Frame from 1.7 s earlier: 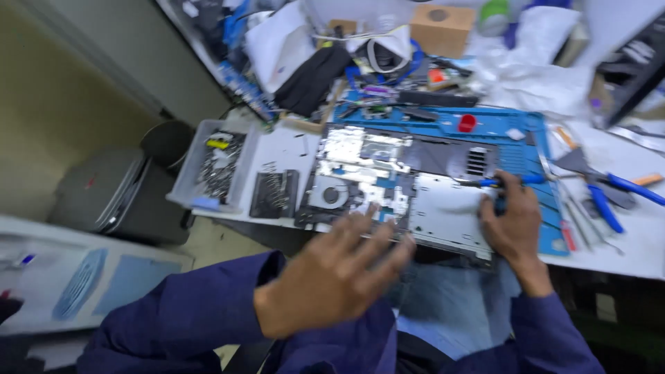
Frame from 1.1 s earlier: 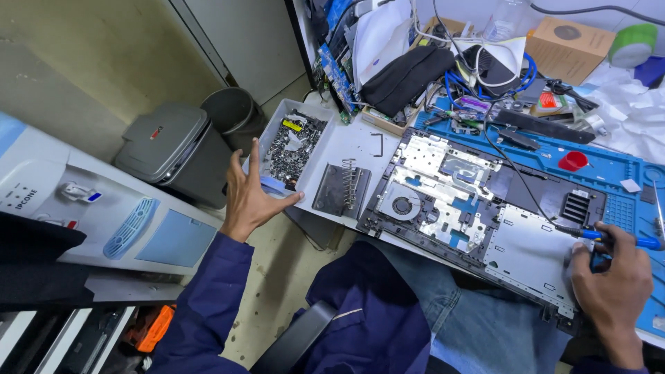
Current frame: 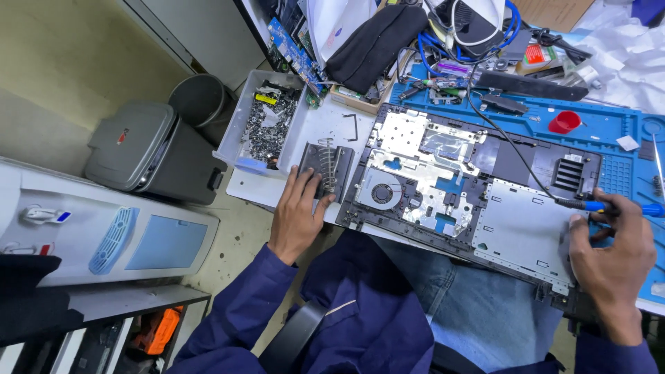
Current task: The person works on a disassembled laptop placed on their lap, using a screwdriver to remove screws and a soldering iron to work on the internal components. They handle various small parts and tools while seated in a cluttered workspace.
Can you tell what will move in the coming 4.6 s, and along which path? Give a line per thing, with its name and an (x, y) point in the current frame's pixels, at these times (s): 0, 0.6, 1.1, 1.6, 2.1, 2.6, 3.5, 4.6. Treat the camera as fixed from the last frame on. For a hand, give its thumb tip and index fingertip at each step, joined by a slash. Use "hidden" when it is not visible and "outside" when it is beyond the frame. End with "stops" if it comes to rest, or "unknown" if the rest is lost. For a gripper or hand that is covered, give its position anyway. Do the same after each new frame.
blue-handled soldering iron: (615, 208) outside outside (656, 199) (622, 169) (639, 174) (627, 196) (611, 206)
disassembled black laptop chassis: (473, 193) (473, 193) (442, 196) (451, 201) (454, 191) (467, 178) stops
left hand: (332, 197)/(321, 176) (353, 229)/(349, 217) (500, 316)/(539, 266) (498, 305)/(555, 251) (498, 277)/(560, 239) (525, 245)/(547, 206) (533, 236)/(552, 207) (526, 231)/(546, 207)
right hand: (580, 214)/(601, 191) outside outside (658, 181)/(651, 184) (650, 153)/(622, 159) (635, 160)/(651, 166) (630, 186)/(624, 192) (617, 198)/(616, 204)

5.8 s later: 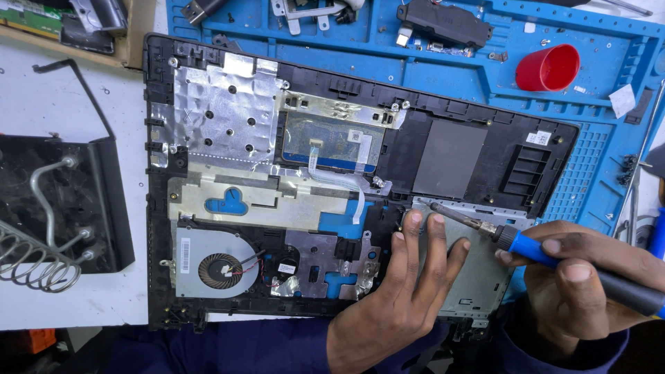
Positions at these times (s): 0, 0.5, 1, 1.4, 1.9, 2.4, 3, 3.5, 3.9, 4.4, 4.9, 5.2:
blue-handled soldering iron: (551, 257) (569, 260) (587, 261) (598, 243) (579, 240) (564, 234) (564, 235) (562, 234) (566, 235) (563, 237) stops
disassembled black laptop chassis: (355, 196) (355, 195) (361, 189) (366, 182) stops
left hand: (440, 270)/(467, 240) (439, 267)/(468, 238) (443, 264)/(467, 236) (427, 278)/(460, 236) (450, 264)/(475, 222) (450, 268)/(471, 224) (449, 266)/(473, 224) stops
right hand: (568, 256)/(556, 249) (607, 270)/(582, 262) (636, 280)/(605, 265) (639, 255)/(617, 247) (603, 231)/(595, 231) (584, 225)/(573, 224) (585, 226)/(578, 227) (582, 225)/(576, 227) (590, 226)/(578, 228) (586, 230)/(585, 232) (580, 231)/(581, 234) (582, 231)/(579, 233)

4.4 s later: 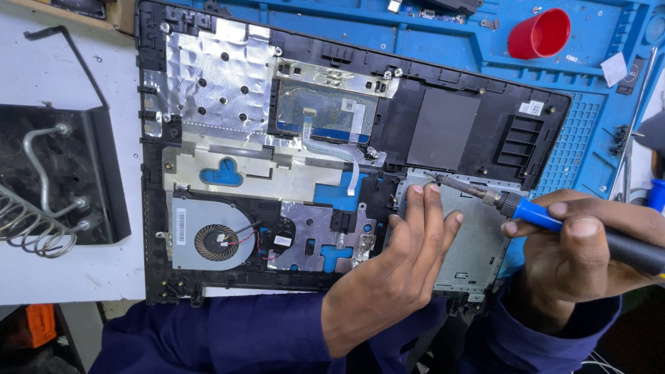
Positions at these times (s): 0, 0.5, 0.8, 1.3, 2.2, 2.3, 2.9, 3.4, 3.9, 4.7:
blue-handled soldering iron: (554, 222) (550, 225) (550, 225) (557, 229) (596, 221) (606, 228) (617, 216) (570, 203) (595, 186) (582, 184)
disassembled black laptop chassis: (349, 168) (349, 170) (349, 169) (348, 171) (360, 167) (358, 160) (334, 154) (340, 162) (332, 149) (336, 148)
left hand: (437, 247)/(463, 209) (438, 248)/(462, 209) (437, 249)/(461, 208) (437, 249)/(461, 210) (448, 268)/(468, 234) (449, 277)/(460, 248) (451, 263)/(484, 238) (449, 243)/(481, 209) (439, 240)/(472, 195) (452, 234)/(470, 191)
right hand: (577, 214)/(576, 216) (571, 215)/(572, 218) (573, 215)/(570, 217) (588, 225)/(595, 232) (620, 217)/(614, 199) (621, 226)/(621, 208) (643, 221)/outside (603, 199)/(606, 197) (630, 189)/(622, 174) (623, 181)/(609, 175)

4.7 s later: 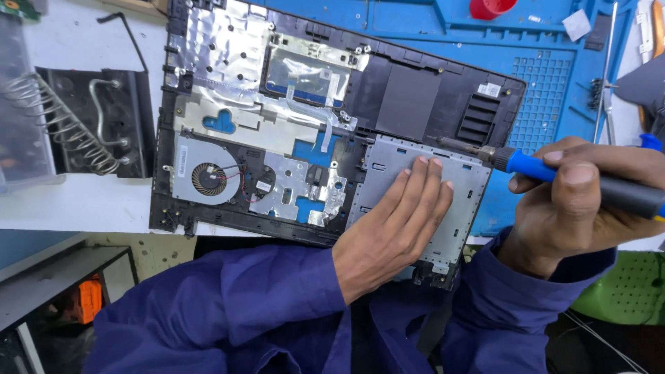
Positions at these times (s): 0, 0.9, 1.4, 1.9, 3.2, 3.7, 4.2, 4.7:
blue-handled soldering iron: (544, 171) (573, 167) (450, 205) (438, 226) (568, 192) (507, 165) (499, 167) (494, 165)
disassembled black laptop chassis: (330, 135) (326, 144) (333, 143) (323, 169) (346, 134) stops
left hand: (432, 223)/(449, 183) (423, 229)/(440, 198) (434, 229)/(441, 189) (426, 242)/(429, 199) (431, 225)/(457, 187) (440, 212)/(454, 181) stops
right hand: (576, 165)/(571, 166) (560, 185)/(570, 156) (405, 232)/(422, 204) (403, 253)/(413, 235) (606, 192)/(578, 185) (529, 162)/(519, 157) (514, 164)/(513, 156) (509, 166)/(511, 156)

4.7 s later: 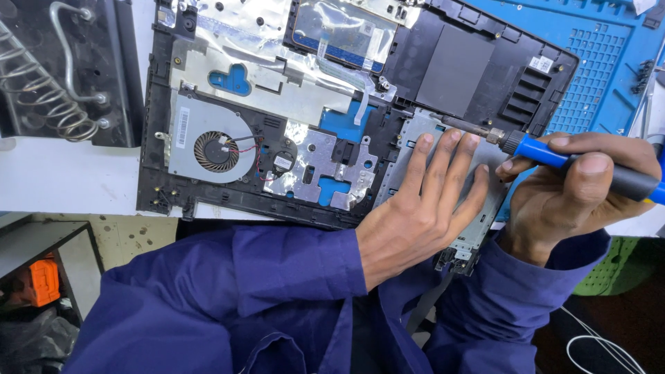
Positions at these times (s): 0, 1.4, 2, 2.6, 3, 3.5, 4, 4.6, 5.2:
blue-handled soldering iron: (554, 158) (598, 165) (577, 157) (548, 148) (543, 152) stops
left hand: (465, 203)/(483, 168) (421, 229)/(468, 182) (456, 201)/(478, 165) (458, 197)/(493, 160) stops
right hand: (583, 163)/(571, 148) (645, 182)/(618, 160) (610, 172)/(591, 148) (583, 156)/(576, 141) (576, 159)/(564, 148) (578, 157)/(560, 150) (578, 159)/(565, 153) (578, 159)/(565, 154) (576, 155)/(561, 148)

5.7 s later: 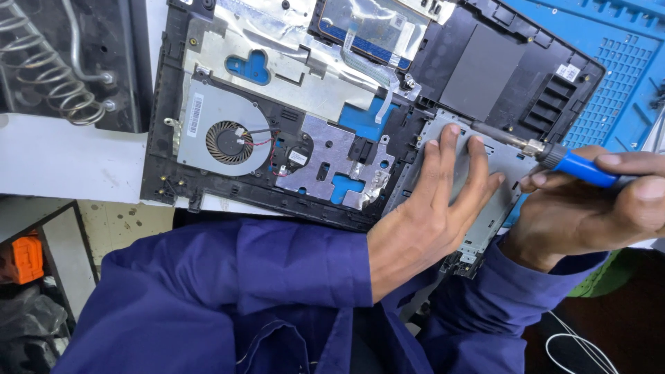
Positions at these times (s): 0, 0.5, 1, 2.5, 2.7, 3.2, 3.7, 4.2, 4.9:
blue-handled soldering iron: (590, 172) (630, 173) (605, 176) (585, 168) (587, 168) (584, 170) (583, 171) stops
left hand: (467, 211)/(506, 171) (429, 217)/(503, 168) (455, 204)/(500, 173) (463, 202)/(504, 169) stops
right hand: (645, 187)/(606, 171) outside/(635, 166) (647, 179)/(610, 168) (619, 164)/(592, 158) (620, 163)/(592, 159) (620, 165)/(586, 161) (619, 166)/(589, 162) (624, 170)/(591, 162) (614, 167)/(586, 161)

